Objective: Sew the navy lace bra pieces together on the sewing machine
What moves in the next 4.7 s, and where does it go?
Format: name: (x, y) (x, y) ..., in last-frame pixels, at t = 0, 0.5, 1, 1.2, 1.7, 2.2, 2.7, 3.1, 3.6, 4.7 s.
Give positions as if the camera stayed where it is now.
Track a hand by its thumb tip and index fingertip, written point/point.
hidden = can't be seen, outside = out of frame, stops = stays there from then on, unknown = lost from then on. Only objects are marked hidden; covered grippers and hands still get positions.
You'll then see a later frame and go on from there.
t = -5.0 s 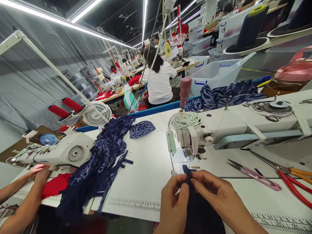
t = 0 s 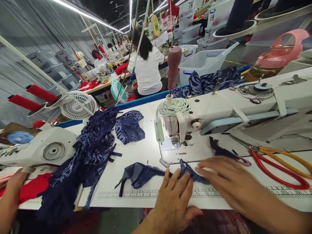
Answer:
navy sheer lace bra piece with long band: (186, 170) (185, 166) (187, 166) (186, 167) (186, 165) (186, 164) (186, 164) (186, 164) (185, 164) (184, 170)
left hand: (199, 209)/(193, 181) (197, 192)/(189, 172) (198, 193)/(189, 172) (197, 193)/(189, 172) (195, 188)/(189, 167) (193, 186)/(188, 167) (193, 186)/(188, 166) (195, 187)/(188, 166) (179, 167)/(180, 166) (191, 173)/(182, 176)
right hand: (211, 175)/(193, 169) (201, 174)/(189, 169) (195, 163)/(184, 157) (195, 162)/(183, 154) (198, 170)/(188, 165) (199, 170)/(188, 164) (198, 171)/(186, 164) (197, 169)/(188, 164) (199, 169)/(189, 164) (186, 168)/(182, 156)

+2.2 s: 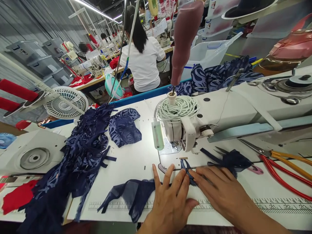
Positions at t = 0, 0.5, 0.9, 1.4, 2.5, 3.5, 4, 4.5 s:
navy sheer lace bra piece with long band: (187, 172) (187, 171) (188, 172) (186, 172) (188, 185) (186, 185) (187, 187) (188, 192)
left hand: (196, 199)/(190, 175) (196, 199)/(190, 175) (198, 200)/(190, 175) (180, 175)/(180, 174) (198, 194)/(185, 192) (179, 180)/(181, 182) (180, 182)/(184, 187) (185, 185)/(187, 189)
right hand: (203, 180)/(190, 173) (202, 180)/(187, 171) (200, 179)/(190, 172) (203, 179)/(191, 173) (190, 185)/(184, 166) (188, 180)/(188, 176) (186, 181)/(182, 174) (189, 181)/(189, 182)

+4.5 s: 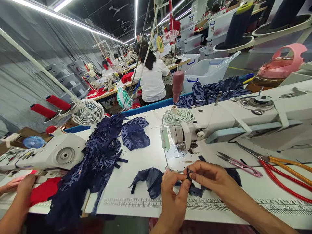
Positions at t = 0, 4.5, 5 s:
navy sheer lace bra piece with long band: (191, 183) (189, 174) (187, 173)
left hand: (188, 177)/(190, 184) (182, 179)/(188, 175) (179, 180)/(189, 174)
right hand: (191, 172)/(192, 177) (219, 173)/(202, 170) (192, 181)/(185, 171)

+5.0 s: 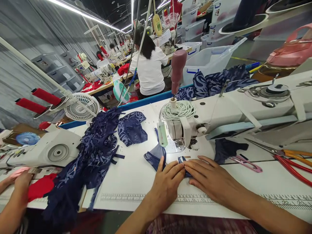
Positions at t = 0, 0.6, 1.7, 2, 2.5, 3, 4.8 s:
navy sheer lace bra piece with long band: (185, 169) (186, 168) (184, 163) (183, 166) (201, 158) (195, 170) (163, 168)
left hand: (177, 176)/(186, 170) (160, 174)/(161, 164) (157, 187)/(158, 173) (145, 171)/(154, 165) (165, 160)/(168, 155) (185, 169)/(183, 156) (135, 162)/(136, 154)
right hand: (190, 177)/(183, 167) (197, 175)/(187, 167) (193, 174)/(181, 169) (202, 173)/(185, 173) (202, 177)/(188, 173) (189, 159)/(179, 151) unknown

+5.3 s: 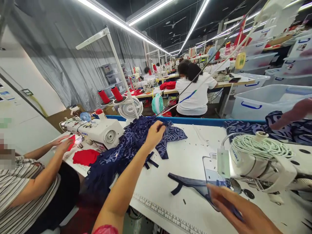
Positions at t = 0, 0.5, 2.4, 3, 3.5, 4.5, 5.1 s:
navy sheer lace bra piece with long band: (234, 196) (226, 189) (240, 200) outside outside outside outside
navy patterned lace bra cup with side wing: (147, 132) (145, 132) (228, 227) outside outside (204, 220) (199, 203)
left hand: (165, 128)/(166, 130) (134, 116)/(133, 117) (232, 220)/(237, 220) (245, 228)/(244, 225) (223, 203)/(223, 203) (220, 191)/(219, 192) (239, 221)/(235, 199)

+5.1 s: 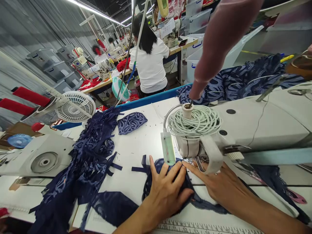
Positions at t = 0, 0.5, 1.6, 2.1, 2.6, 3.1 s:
navy sheer lace bra piece with long band: (214, 207) (216, 201) (226, 203) (225, 202) (257, 201) (256, 197)
navy patterned lace bra cup with side wing: (163, 185) (165, 181) (166, 182) (163, 181) (163, 178) (165, 177)
left hand: (191, 192)/(188, 170) (191, 181)/(190, 166) (191, 181)/(190, 164) (190, 182)/(190, 178) (171, 184)/(182, 182) (182, 182)/(192, 181)
right hand: (210, 175)/(186, 162) (212, 174)/(197, 169) (215, 166)/(202, 159) (210, 166)/(203, 166) (205, 200)/(195, 194) (207, 200)/(196, 198)

